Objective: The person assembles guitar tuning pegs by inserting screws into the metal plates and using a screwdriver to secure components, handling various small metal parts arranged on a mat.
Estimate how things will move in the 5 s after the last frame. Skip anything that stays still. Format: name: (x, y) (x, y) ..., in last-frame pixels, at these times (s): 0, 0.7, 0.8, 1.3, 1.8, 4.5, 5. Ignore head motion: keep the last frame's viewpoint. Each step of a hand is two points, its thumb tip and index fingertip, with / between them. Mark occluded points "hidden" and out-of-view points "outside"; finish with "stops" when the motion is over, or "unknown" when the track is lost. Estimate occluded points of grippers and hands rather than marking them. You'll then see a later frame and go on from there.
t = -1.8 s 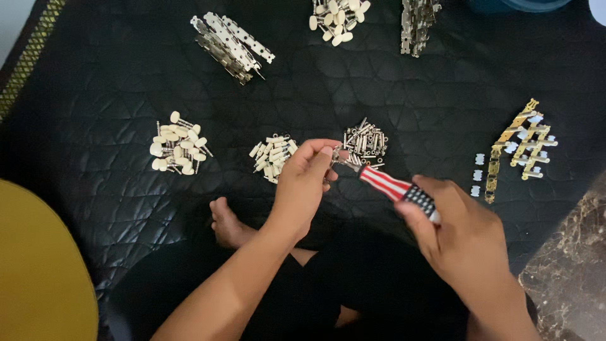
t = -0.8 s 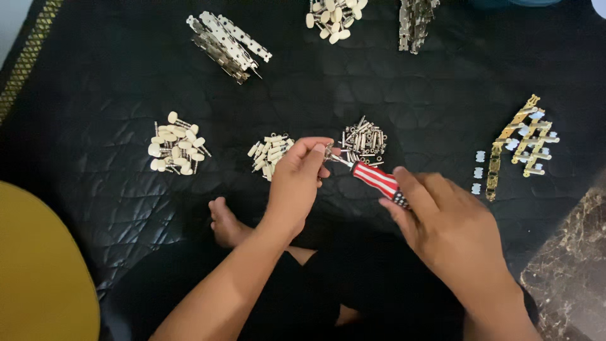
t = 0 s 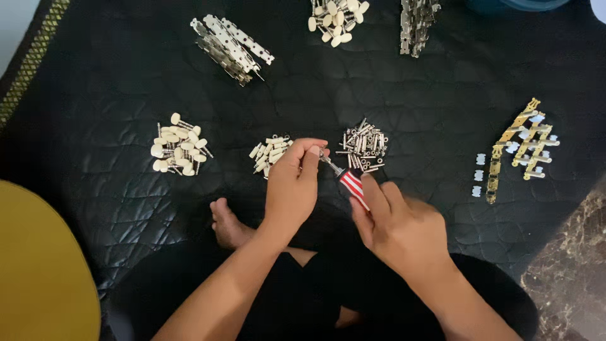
American flag pattern screwdriver: (354, 187) (350, 191) (349, 191) (351, 192) (393, 159) (397, 148) (397, 148)
metal tuner plate with fitted peg: (319, 155) (319, 159) (318, 159) (320, 160) (305, 147) (306, 127) (306, 129)
left hand: (313, 148)/(327, 146) (312, 150)/(324, 148) (312, 152)/(325, 150) (313, 154)/(323, 150) (294, 138)/(308, 130) (305, 122)/(313, 117) (306, 126)/(313, 120)
right hand: (355, 200)/(365, 181) (347, 200)/(357, 182) (345, 197)/(355, 182) (345, 199)/(350, 187) (377, 164)/(385, 150) unknown

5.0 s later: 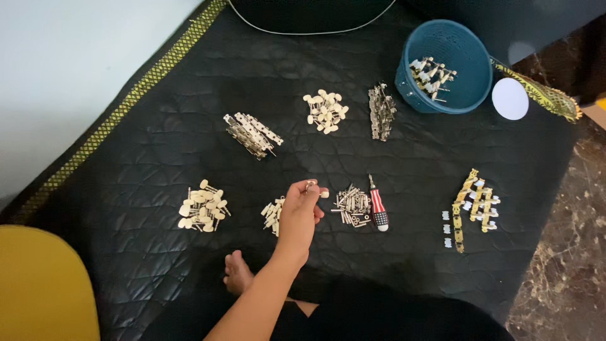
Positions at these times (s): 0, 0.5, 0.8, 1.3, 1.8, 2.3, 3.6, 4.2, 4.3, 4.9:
American flag pattern screwdriver: (378, 204) (378, 204) (378, 204) (382, 195) (406, 185) (400, 180) stops
metal tuner plate with fitted peg: (312, 190) (316, 191) (312, 191) (310, 195) (314, 208) (313, 206) (318, 193) (316, 193) (316, 193) (320, 194)
bare metal tuner plate: hidden hidden hidden hidden hidden hidden (391, 145) (366, 158) stops
left hand: (313, 188)/(317, 184) (316, 187)/(321, 185) (314, 188)/(319, 184) (312, 193)/(315, 186) (312, 203)/(317, 184) (312, 200)/(317, 184) (315, 197)/(319, 181) (315, 201)/(315, 179) (315, 201)/(315, 179) (321, 199)/(323, 181)
right hand: (320, 313)/(323, 308) outside/(364, 339) (360, 283)/(363, 280) (381, 215)/(389, 204) (393, 211)/(406, 196) (371, 209)/(372, 194) (397, 159)/(395, 154) (349, 180)/(347, 174) (335, 187)/(333, 186) (337, 188)/(335, 198)

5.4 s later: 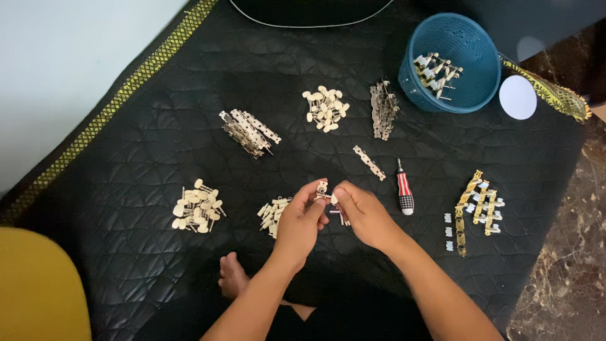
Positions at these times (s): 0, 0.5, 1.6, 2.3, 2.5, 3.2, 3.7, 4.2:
metal tuner plate with fitted peg: (321, 195) (313, 193) (296, 188) (297, 164) (291, 166) (310, 163) (328, 179) (328, 169)
cream-headed tuning peg: hidden hidden (320, 130) (347, 139) stops
left hand: (320, 201)/(325, 184) (311, 201)/(313, 181) (300, 199)/(281, 173) (295, 166)/(298, 163) (290, 164)/(295, 167) (310, 165)/(314, 163) (331, 189)/(336, 184) (327, 183)/(333, 173)
right hand: (338, 190)/(336, 209) (324, 204)/(325, 185) (326, 153)/(319, 136) (395, 263)/(401, 248) (395, 237)/(399, 223) (381, 216)/(377, 198) (389, 193)/(385, 177) (390, 202)/(392, 195)

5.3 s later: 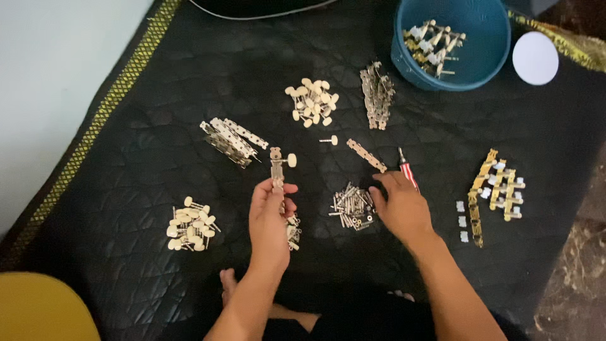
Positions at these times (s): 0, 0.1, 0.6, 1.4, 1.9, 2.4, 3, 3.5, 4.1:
metal tuner plate with fitted peg: (277, 176) (278, 174) (277, 170) (344, 202) (347, 206) (347, 207) (342, 206) (322, 193) (314, 191)
cream-headed tuning peg: (331, 140) (331, 140) (321, 145) (350, 220) (345, 223) (346, 222) (340, 222) (327, 210) (320, 202)
left hand: (279, 192)/(285, 184) (278, 190)/(285, 183) (277, 187)/(284, 180) (334, 215)/(346, 212) (333, 216)/(347, 211) (334, 218)/(348, 210) (330, 220)/(343, 214) (315, 202)/(323, 203) (312, 200)/(315, 196)
right hand: (374, 192)/(373, 180) (359, 186)/(356, 171) (330, 152)/(326, 146) (355, 231)/(351, 218) (356, 229)/(351, 217) (354, 231)/(348, 218) (349, 231)/(341, 217) (386, 212)/(385, 189) (376, 215)/(374, 209)

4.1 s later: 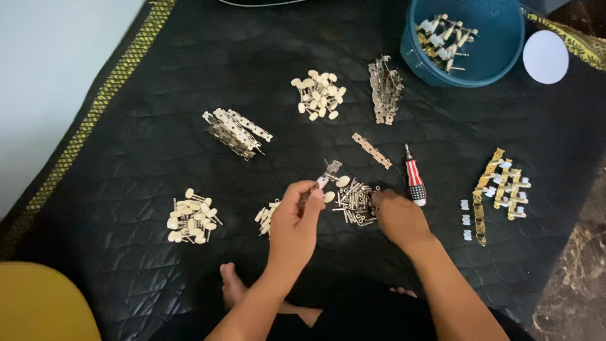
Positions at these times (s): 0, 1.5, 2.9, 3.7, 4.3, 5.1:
metal tuner plate with fitted peg: (319, 185) (326, 185) (352, 208) (355, 208) (340, 193) (343, 198)
cream-headed tuning peg: (327, 196) (335, 201) (350, 226) (353, 224) (340, 208) hidden
left hand: (317, 194)/(320, 190) (320, 196)/(328, 193) (340, 216)/(348, 201) (343, 217)/(351, 202) (327, 206)/(336, 190) (335, 209)/(343, 192)
right hand: (379, 211)/(376, 205) (361, 214)/(366, 212) (352, 211)/(349, 205) (357, 206)/(354, 192) (354, 220)/(363, 221) (360, 211)/(362, 206)

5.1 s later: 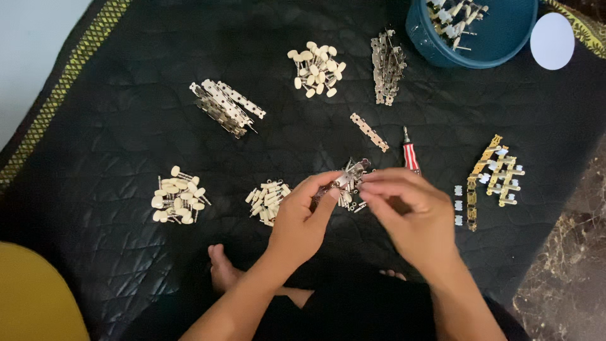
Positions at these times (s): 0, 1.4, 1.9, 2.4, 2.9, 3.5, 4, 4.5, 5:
metal tuner plate with fitted peg: (342, 181) (325, 171) (340, 180) (338, 187) (353, 187) (356, 191) (353, 189) (357, 198) (350, 200)
cream-headed tuning peg: hidden (329, 186) (334, 191) (340, 198) (347, 204) (346, 204) (347, 204) (349, 212) (346, 214)
left hand: (333, 192)/(342, 175) (315, 183)/(323, 166) (332, 193)/(341, 176) (333, 196)/(342, 178) (340, 198)/(352, 180) (343, 201)/(354, 186) (342, 200)/(351, 183) (340, 201)/(345, 186) (336, 191)/(342, 205)
right hand: (359, 196)/(362, 190) (361, 195)/(365, 193) (349, 192)/(345, 189) (344, 190)/(341, 186) (347, 199)/(368, 154) (352, 204)/(364, 153) (348, 202)/(360, 157) (349, 209)/(357, 164) (342, 214)/(346, 170)

